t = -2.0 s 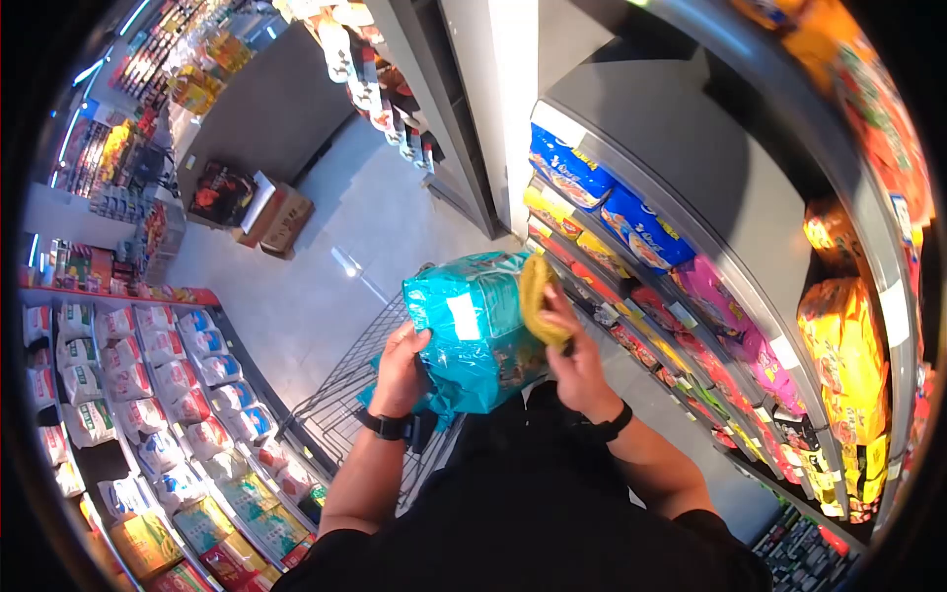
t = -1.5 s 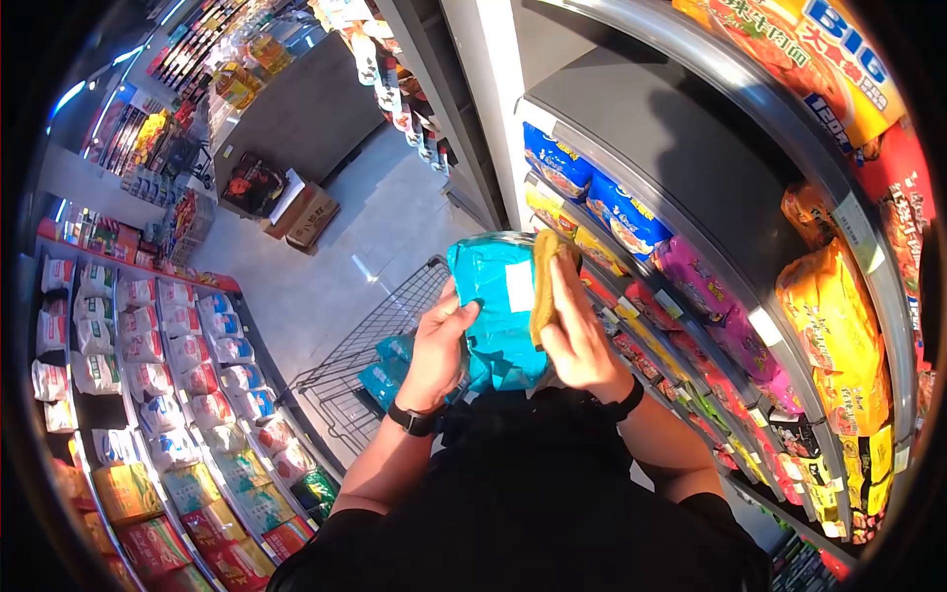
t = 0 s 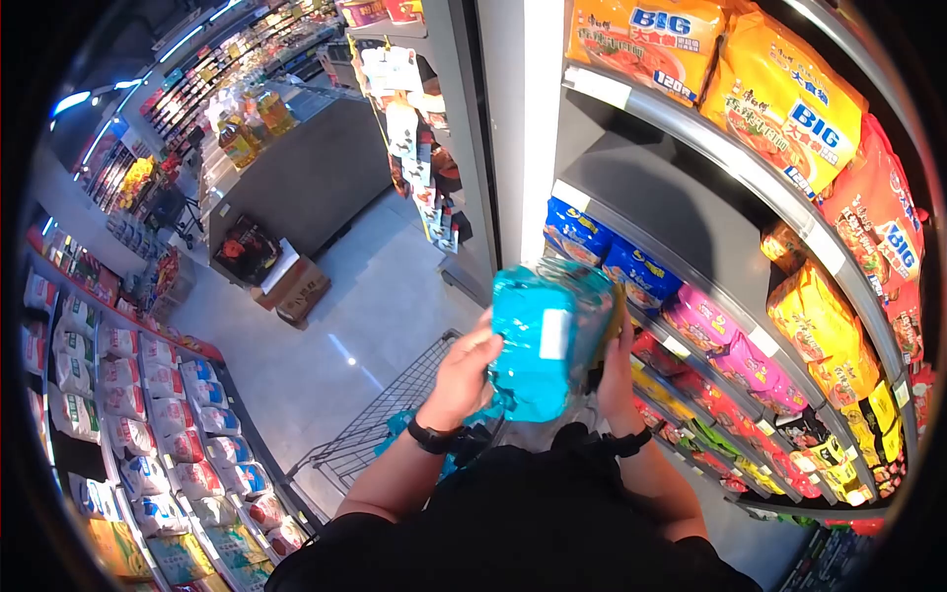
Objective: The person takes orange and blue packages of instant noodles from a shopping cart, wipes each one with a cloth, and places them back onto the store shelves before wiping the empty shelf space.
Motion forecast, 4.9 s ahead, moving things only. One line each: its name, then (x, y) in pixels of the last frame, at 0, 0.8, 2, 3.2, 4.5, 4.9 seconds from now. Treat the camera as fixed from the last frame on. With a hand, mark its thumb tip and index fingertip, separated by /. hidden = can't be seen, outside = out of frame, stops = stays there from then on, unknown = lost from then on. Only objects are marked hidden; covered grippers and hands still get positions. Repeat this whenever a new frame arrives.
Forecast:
teal instant noodle multipack: (550, 340) (560, 330) (555, 357) (521, 331) (505, 319) (520, 352)
olive-yellow cloth: (620, 314) (510, 358) hidden hidden (510, 311) (522, 268)
left hand: (495, 339)/(521, 329) (514, 369)/(525, 338) (523, 376)/(507, 343) (464, 342)/(499, 331) (487, 349)/(504, 321) (475, 355)/(502, 326)
right hand: (618, 336)/(613, 300) (528, 398)/(505, 363) (578, 343)/(542, 332) (616, 319)/(617, 281) (510, 387)/(484, 353) (536, 332)/(517, 272)

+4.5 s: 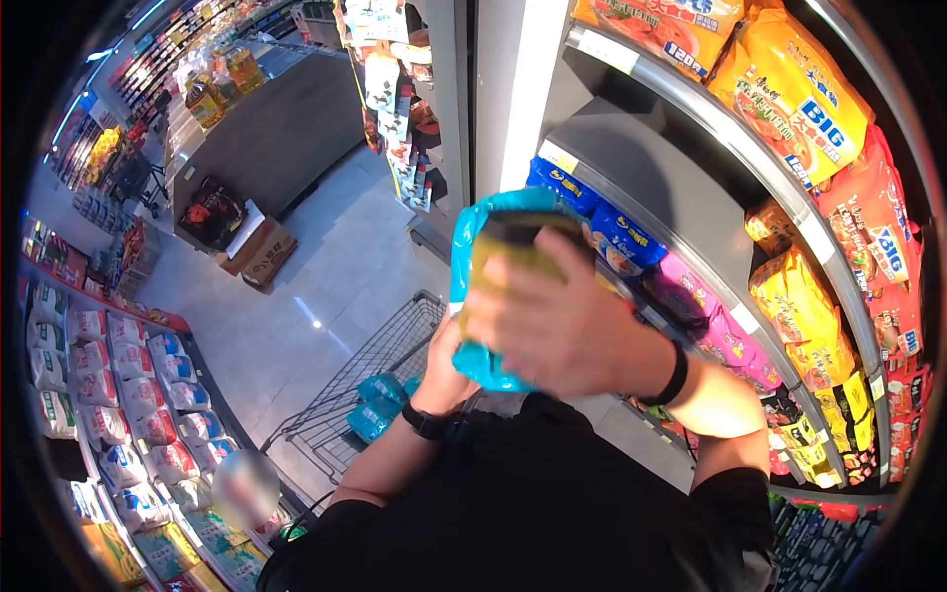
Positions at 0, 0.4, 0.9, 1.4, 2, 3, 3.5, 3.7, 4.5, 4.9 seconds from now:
teal instant noodle multipack: (496, 281) (511, 318) (466, 284) (515, 316) (593, 327) (599, 312) (605, 307) (599, 311) (584, 312) (587, 311)
olive-yellow cloth: (511, 274) (528, 228) (527, 316) hidden hidden hidden hidden hidden hidden hidden
left hand: (477, 314)/(493, 283) (465, 320)/(490, 289) (413, 304)/(472, 284) (441, 322)/(498, 306) (483, 330)/(497, 311) (421, 427)/(417, 434) (418, 428)/(415, 435) (418, 428)/(414, 435) (412, 433)/(409, 439) (406, 439)/(403, 445)
right hand: (509, 357)/(483, 320) (540, 298)/(524, 232) (536, 396)/(519, 343) (613, 298)/(564, 282) (641, 321)/(602, 303) (636, 333)/(611, 319) (646, 327)/(622, 309) (644, 322)/(614, 307) (637, 315)/(604, 301) (645, 316)/(607, 301)

